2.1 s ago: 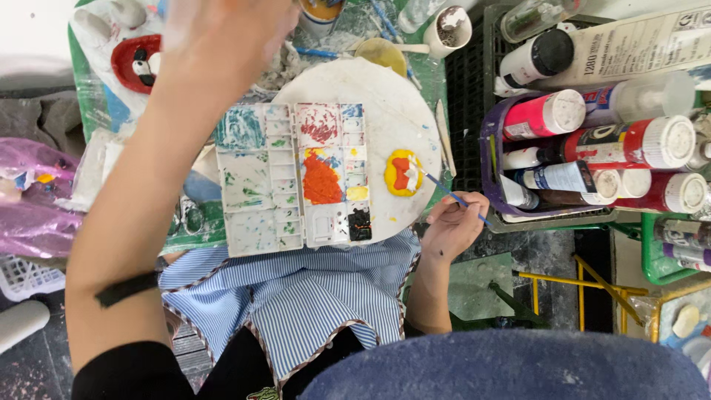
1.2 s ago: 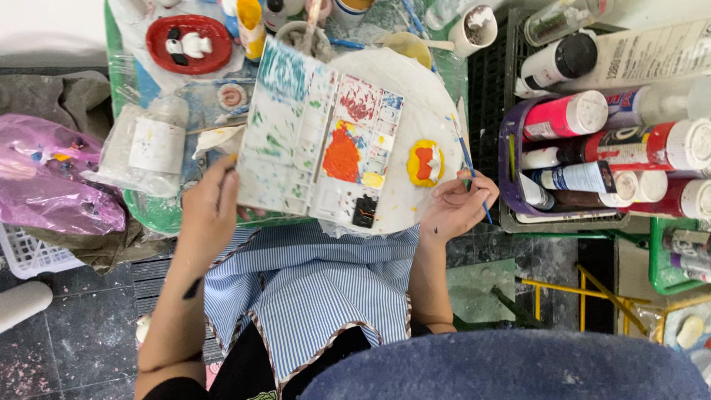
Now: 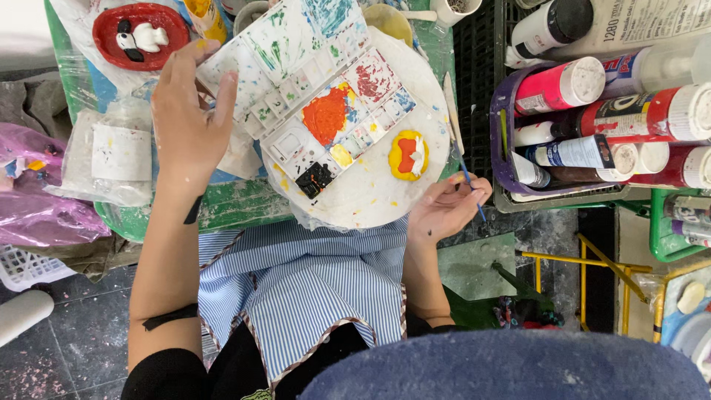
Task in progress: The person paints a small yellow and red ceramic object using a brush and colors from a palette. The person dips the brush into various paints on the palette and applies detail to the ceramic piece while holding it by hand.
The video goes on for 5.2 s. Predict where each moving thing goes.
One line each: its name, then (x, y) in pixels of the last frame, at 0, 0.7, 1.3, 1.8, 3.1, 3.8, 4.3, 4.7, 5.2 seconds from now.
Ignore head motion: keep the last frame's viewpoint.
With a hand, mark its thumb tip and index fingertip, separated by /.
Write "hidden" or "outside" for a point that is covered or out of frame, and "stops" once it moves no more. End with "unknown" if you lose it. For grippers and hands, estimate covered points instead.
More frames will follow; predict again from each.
blue-handled paintbrush: (465, 172) (462, 169) (457, 171) (452, 168) (497, 116) outside outside outside outside
left hand: (230, 75)/(211, 46) (230, 99)/(200, 62) (240, 136)/(204, 79) (267, 162)/(229, 111) (289, 171)/(260, 127) (299, 176)/(268, 131) (302, 180)/(265, 130) (294, 180)/(270, 135) (292, 178)/(268, 136)
right hand: (482, 194)/(473, 183) (484, 190)/(468, 180) (481, 189)/(468, 180) (478, 184)/(467, 177) (533, 141)/(521, 126) outside outside outside outside

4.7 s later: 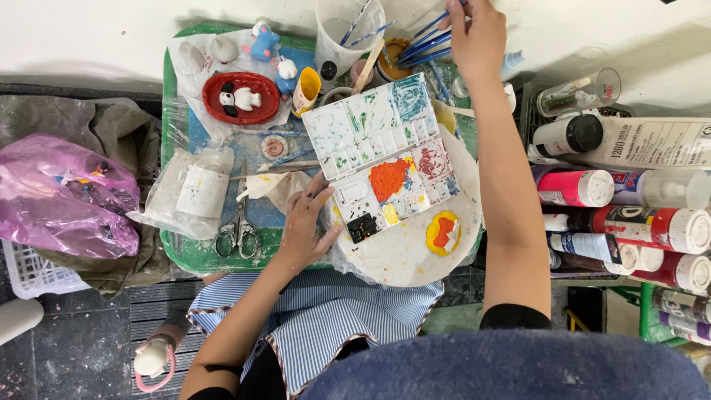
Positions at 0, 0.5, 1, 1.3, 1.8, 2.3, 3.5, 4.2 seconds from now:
right hand: outside (453, 5)/(448, 10) (416, 22)/(422, 23) (431, 10)/(435, 10) (425, 35)/(424, 33) (432, 15)/(432, 17) (414, 36)/(415, 35) (438, 7)/(438, 7)

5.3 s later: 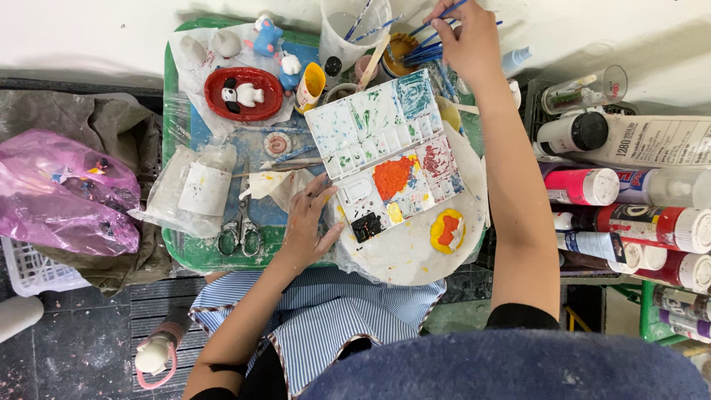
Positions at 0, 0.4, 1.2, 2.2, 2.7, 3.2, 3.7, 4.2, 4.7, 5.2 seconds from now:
blue-handled paintbrush: (439, 18) (429, 12) (434, 13) (430, 28) (427, 17) (429, 32) (467, 232) (409, 258) (410, 258) (429, 254)
left hand: (341, 225)/(333, 188) (340, 225)/(332, 189) (341, 226)/(334, 188) (344, 228)/(334, 188) (344, 229)/(334, 189) (342, 228)/(331, 189) (351, 251)/(325, 188) (348, 242)/(324, 185) stops
right hand: (435, 20)/(438, 14) (439, 5)/(436, 3) (429, 16)/(434, 12) (416, 33)/(428, 31) outside/(438, 8) (419, 33)/(426, 34) (442, 215)/(434, 212) (400, 250)/(396, 248) (399, 248)/(396, 245) (414, 245)/(407, 241)

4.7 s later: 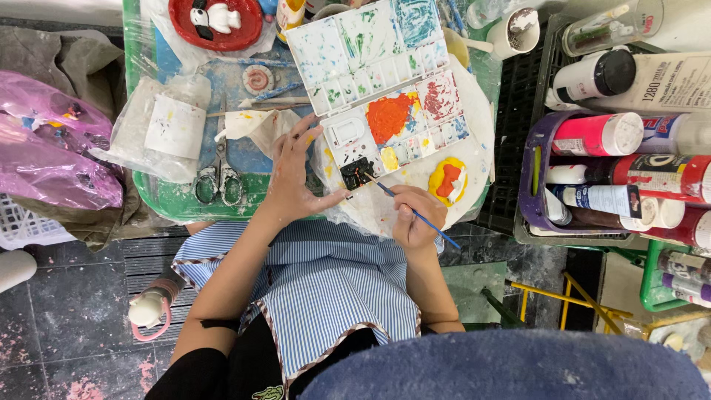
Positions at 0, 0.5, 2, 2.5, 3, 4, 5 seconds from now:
blue-handled paintbrush: (413, 211) (434, 208) (422, 197) (421, 192) (432, 181) (426, 182) (416, 188)
right hand: (402, 200)/(398, 197) (419, 197)/(411, 193) (408, 184)/(402, 184) (405, 180)/(401, 179) (414, 170)/(410, 170) (407, 169)/(406, 169) (396, 176)/(397, 175)

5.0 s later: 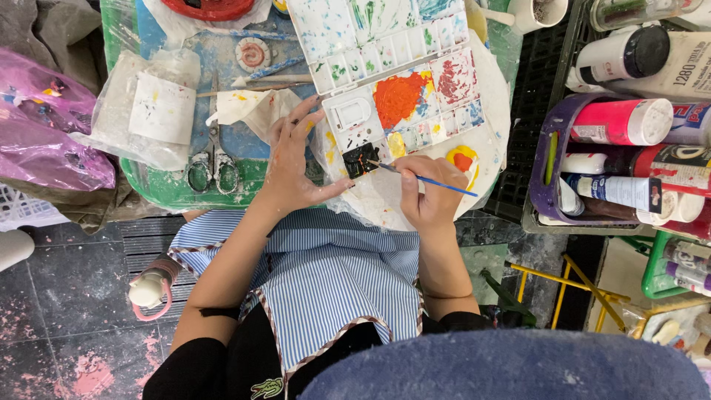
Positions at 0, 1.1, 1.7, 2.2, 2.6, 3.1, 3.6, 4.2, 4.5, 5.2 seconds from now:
blue-handled paintbrush: (423, 179) (472, 172) (448, 166) (448, 164) (444, 154) (449, 166) (440, 184) (452, 197) (461, 179) (526, 199)
left hand: (349, 182)/(318, 111) (306, 149)/(313, 147) (330, 157)/(322, 141) (331, 157)/(320, 140) (331, 158)/(321, 140) (331, 157)/(322, 140) (332, 158)/(322, 139) (330, 157)/(320, 140) (330, 159)/(321, 140) (326, 153)/(319, 136)
right hand: (403, 166)/(404, 164) (492, 167)/(472, 169) (433, 157)/(427, 156) (432, 155)/(426, 153) (428, 147)/(426, 144) (432, 157)/(434, 154) (424, 171)/(424, 168) (430, 182)/(436, 179) (445, 172)/(447, 169) (524, 192)/(516, 189)

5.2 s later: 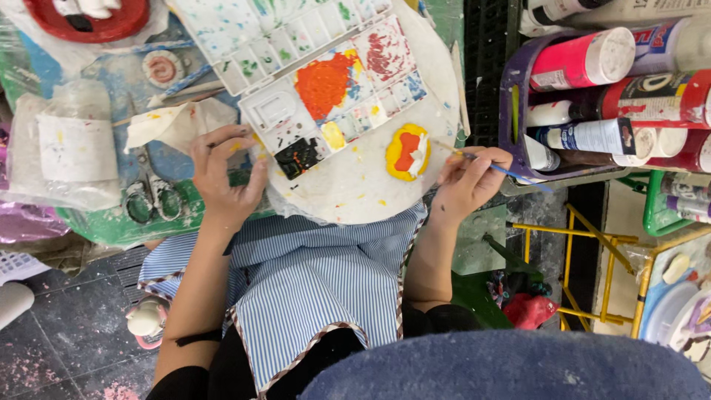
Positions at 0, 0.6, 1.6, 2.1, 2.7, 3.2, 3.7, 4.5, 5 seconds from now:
blue-handled paintbrush: (491, 166) (488, 170) (490, 175) (499, 171) (489, 132) (474, 161) (470, 171) (446, 211) (446, 222)
white folding paint palette: (311, 56) (311, 56) (311, 56) (311, 56) (309, 53) (302, 46) (346, 49) (349, 55) (349, 55)
yellow and red ceramic piece: (408, 152) (408, 152) (408, 152) (408, 152) (408, 152) (386, 170) (375, 171) (379, 170) (381, 174)
left hand: (261, 158)/(246, 143) (260, 157)/(242, 144) (258, 156)/(243, 144) (258, 157)/(238, 137) (223, 78)/(214, 52) (207, 64)/(194, 36) (255, 34)/outside (371, 206)/(352, 175) (374, 203)/(355, 169)
right hand: (487, 158)/(479, 157) (475, 163)/(463, 160) (477, 165)/(465, 163) (502, 165)/(487, 162) (495, 127)/(478, 126) (480, 156)/(461, 156) (470, 169)/(454, 167) (426, 199)/(418, 187) (425, 206)/(418, 197)

